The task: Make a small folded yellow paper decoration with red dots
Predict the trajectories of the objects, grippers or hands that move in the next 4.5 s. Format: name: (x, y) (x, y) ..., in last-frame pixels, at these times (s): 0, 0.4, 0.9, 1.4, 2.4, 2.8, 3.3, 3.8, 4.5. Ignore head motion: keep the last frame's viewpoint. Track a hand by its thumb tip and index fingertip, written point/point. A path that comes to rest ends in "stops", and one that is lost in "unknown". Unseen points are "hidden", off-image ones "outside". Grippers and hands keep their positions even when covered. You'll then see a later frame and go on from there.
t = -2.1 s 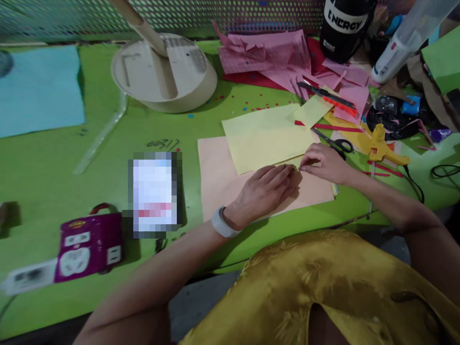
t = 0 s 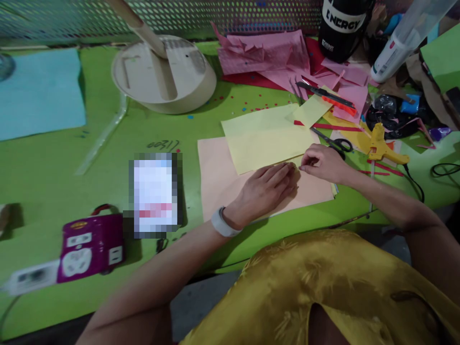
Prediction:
small folded yellow paper piece: (297, 169) (297, 168) (297, 166) (291, 167) (288, 167) (285, 169) (288, 166) (295, 164) (289, 159)
left hand: (293, 187)/(295, 177) (292, 187)/(297, 175) (293, 185)/(301, 172) (279, 187)/(289, 178) (296, 173)/(279, 193) (282, 178)/(265, 197) (279, 158)/(273, 166) (293, 171)/(285, 171) (289, 164)/(282, 170)
right hand: (301, 168)/(303, 168) (300, 170)/(303, 168) (300, 168)/(304, 166) (300, 170)/(302, 160) (298, 169)/(301, 162) (298, 169)/(302, 163) (300, 155)/(299, 158) (303, 153)/(293, 157) (301, 161)/(292, 163)

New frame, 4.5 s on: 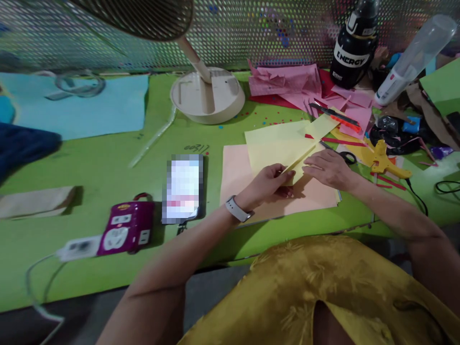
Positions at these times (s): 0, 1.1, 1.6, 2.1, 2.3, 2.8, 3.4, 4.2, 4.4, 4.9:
left hand: (298, 171)/(291, 176) (290, 180)/(292, 179) (292, 186)/(299, 182) (292, 187)/(299, 182) (291, 187)/(299, 181) (291, 187)/(297, 183) (303, 194)/(300, 179) (307, 196)/(300, 175) stops
right hand: (308, 169)/(300, 171) (305, 175)/(300, 172) (306, 176)/(303, 175) (303, 171)/(306, 172) (304, 172)/(306, 174) (307, 168)/(307, 172) (307, 170)/(308, 173) stops

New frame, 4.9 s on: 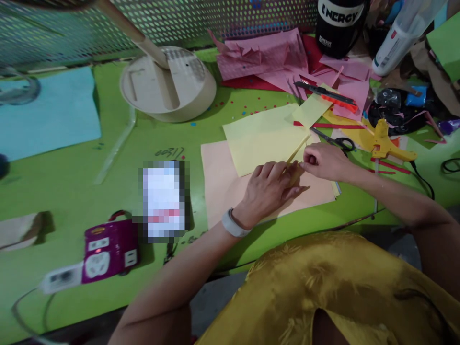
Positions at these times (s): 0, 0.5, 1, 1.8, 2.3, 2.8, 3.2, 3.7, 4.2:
left hand: (303, 190)/(295, 168) (304, 190)/(295, 168) (303, 188)/(295, 168) (297, 165)/(284, 170) (298, 170)/(282, 167) (292, 169)/(280, 167) (292, 170)/(285, 165) (290, 169)/(286, 165) (282, 173)/(280, 170)
right hand: (303, 164)/(306, 165) (303, 165)/(306, 166) (304, 165)/(307, 166) (306, 164)/(304, 164) (306, 166)/(304, 165) (306, 166)/(301, 160) (307, 167)/(300, 156) (306, 163)/(300, 156) (306, 155)/(308, 158)

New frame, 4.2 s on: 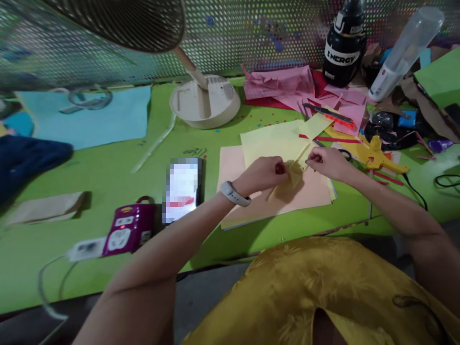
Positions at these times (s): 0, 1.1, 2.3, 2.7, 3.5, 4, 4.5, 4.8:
left hand: (284, 177)/(283, 174) (291, 185)/(291, 184) (291, 189)/(291, 185) (290, 188)/(292, 184) (302, 194)/(294, 180) (303, 195)/(293, 179) (300, 191)/(292, 181) (302, 191)/(295, 178)
right hand: (307, 163)/(309, 165) (303, 174)/(303, 173) (305, 174)/(300, 180) (305, 174)/(301, 180) (308, 176)/(302, 175) (306, 177)/(301, 173) stops

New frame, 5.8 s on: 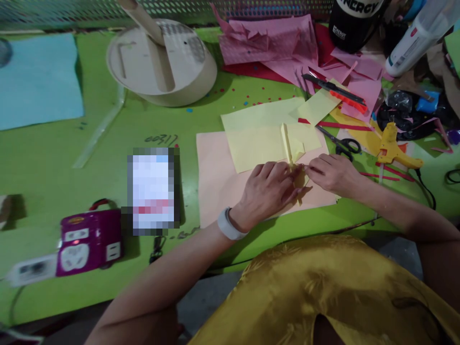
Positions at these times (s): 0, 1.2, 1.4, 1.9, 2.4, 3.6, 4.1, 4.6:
left hand: (303, 189)/(295, 179) (305, 190)/(294, 180) (305, 190)/(295, 178) (304, 188)/(292, 177) (301, 183)/(296, 172) (299, 168)/(284, 173) (298, 168)/(284, 172) (292, 160)/(275, 174)
right hand: (311, 170)/(306, 170) (307, 168)/(316, 176) (305, 168)/(314, 175) (306, 169)/(312, 175) (306, 170)/(312, 175) (304, 172)/(312, 177) (307, 172)/(314, 176) (310, 159)/(320, 165)

